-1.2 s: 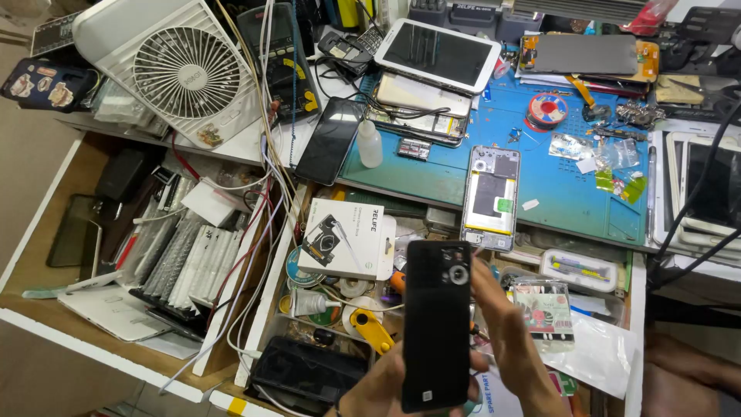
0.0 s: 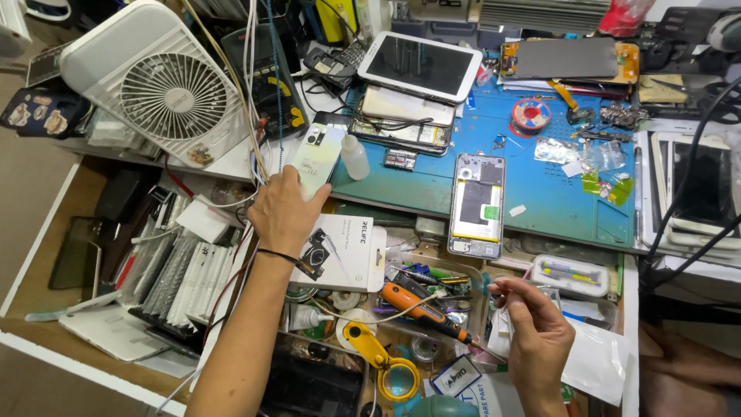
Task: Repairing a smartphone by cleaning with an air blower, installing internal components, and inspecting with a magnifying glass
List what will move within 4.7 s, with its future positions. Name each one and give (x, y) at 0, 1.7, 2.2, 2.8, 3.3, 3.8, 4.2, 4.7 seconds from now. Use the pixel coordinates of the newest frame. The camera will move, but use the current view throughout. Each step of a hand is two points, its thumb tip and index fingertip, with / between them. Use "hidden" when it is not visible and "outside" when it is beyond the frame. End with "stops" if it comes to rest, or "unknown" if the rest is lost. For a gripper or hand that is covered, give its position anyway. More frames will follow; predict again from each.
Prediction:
opened smartphone with exposed internals: (477, 205) (477, 205) (477, 205) (480, 203) (482, 213) (472, 305) (465, 318) (471, 312)
pink cotton swab: (527, 275) hidden (561, 209) stops
thin translucent camera dust stick: hidden hidden hidden hidden hidden (460, 228) (417, 246) (443, 238)
left hand: (328, 186)/(296, 187) (561, 205)/(566, 212) (411, 239)/(413, 226) (451, 223)/(459, 223) (466, 233)/(463, 233) (448, 337)/(446, 326) (413, 283)/(414, 254) (446, 253)/(448, 237)
right hand: (511, 297)/(504, 281) outside (521, 399)/(516, 404) (561, 295)/(591, 282) (550, 294)/(566, 279) (475, 300)/(433, 279) (468, 310)/(430, 301) (474, 309)/(439, 295)

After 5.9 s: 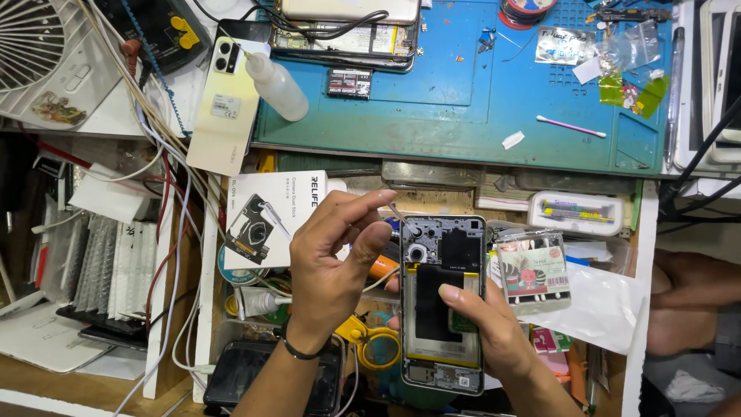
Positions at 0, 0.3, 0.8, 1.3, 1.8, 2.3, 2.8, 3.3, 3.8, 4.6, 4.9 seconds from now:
thin translucent camera dust stick: (396, 212) (386, 187) (378, 199) (389, 213) (389, 226) (390, 228) (393, 231) (391, 233) stops
left hand: (385, 229)/(390, 196) (380, 208)/(391, 172) (357, 216)/(369, 184) (389, 239)/(392, 209) (394, 236)/(396, 218) (395, 236)/(397, 221) (398, 238)/(398, 224) (398, 243)/(398, 226) (396, 240)/(396, 231) stops
right hand: (447, 290)/(422, 265) (453, 285)/(409, 267) (460, 280)/(402, 280) (440, 289)/(404, 271) (437, 290)/(402, 273) (438, 290)/(405, 268) (438, 291)/(405, 266) (439, 291)/(411, 268) (436, 290)/(404, 269) stops

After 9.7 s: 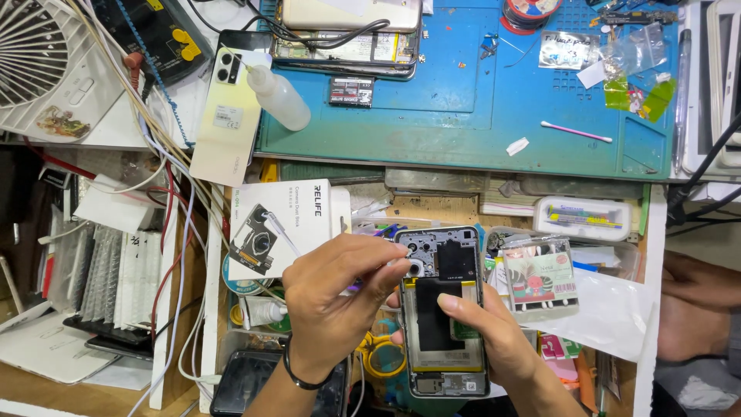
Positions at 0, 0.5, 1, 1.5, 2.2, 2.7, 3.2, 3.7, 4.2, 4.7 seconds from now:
opened smartphone with exposed internals: (445, 313) (443, 312) (449, 317) (451, 312) (474, 319) (460, 333) (501, 346) (474, 323) (509, 300) (492, 296)
thin translucent camera dust stick: hidden (383, 259) (343, 248) (366, 210) (409, 188) (419, 191) (429, 195) (440, 199) hidden hidden
yellow folding magnifying glass: (379, 353) (379, 353) (379, 353) (379, 353) (379, 353) (379, 353) (379, 353) (379, 353) (379, 353) (400, 370)
left hand: (404, 268)/(402, 255) (376, 271)/(370, 256) (322, 261)/(319, 243) (340, 242)/(336, 226) (371, 207)/(395, 192) (351, 208)/(378, 208) (354, 205)/(378, 216) (427, 233)/(414, 218) (449, 289)/(421, 205) (379, 359)/(378, 358)
right hand: (443, 299)/(410, 280) (442, 295)/(403, 285) (453, 304)/(414, 290) (452, 295)/(414, 281) (480, 315)/(438, 254) (467, 333)/(419, 279) (511, 356)/(435, 256) (477, 330)/(444, 226) (512, 300)/(466, 264) (496, 291)/(457, 272)

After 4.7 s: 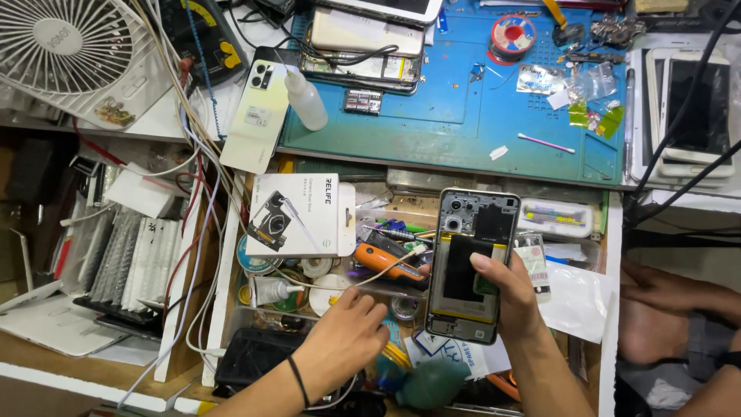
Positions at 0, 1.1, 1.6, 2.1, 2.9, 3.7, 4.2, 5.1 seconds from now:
opened smartphone with exposed internals: (470, 266) (465, 276) (472, 276) (480, 289) (475, 281) (475, 295) stops
yellow folding magnifying glass: (390, 345) (442, 230) (452, 246) (457, 255) (449, 242) stops
left hand: (371, 335)/(371, 334) (426, 259)/(408, 219) (429, 261)/(414, 226) stops
right hand: (473, 260)/(442, 249) (472, 273)/(455, 250) (483, 294)/(469, 266) (479, 343)/(469, 316) (486, 294)/(472, 264) (493, 304)/(482, 274) (487, 291)/(475, 270) (488, 296)/(476, 276)

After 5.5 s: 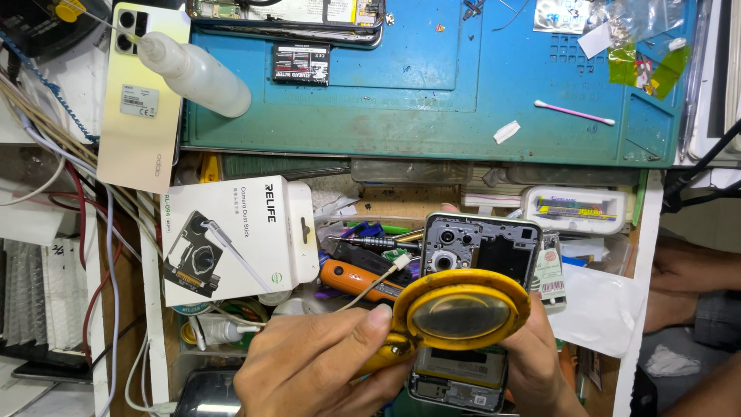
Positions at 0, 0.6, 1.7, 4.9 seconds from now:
yellow folding magnifying glass: (443, 316) (446, 331) (441, 325) (453, 341)
left hand: (414, 335)/(381, 313) (409, 345)/(380, 320) (405, 339)/(377, 310) (389, 332)/(352, 383)
right hand: (493, 320)/(469, 297) (511, 315)/(490, 313) (495, 323)/(475, 310) unknown

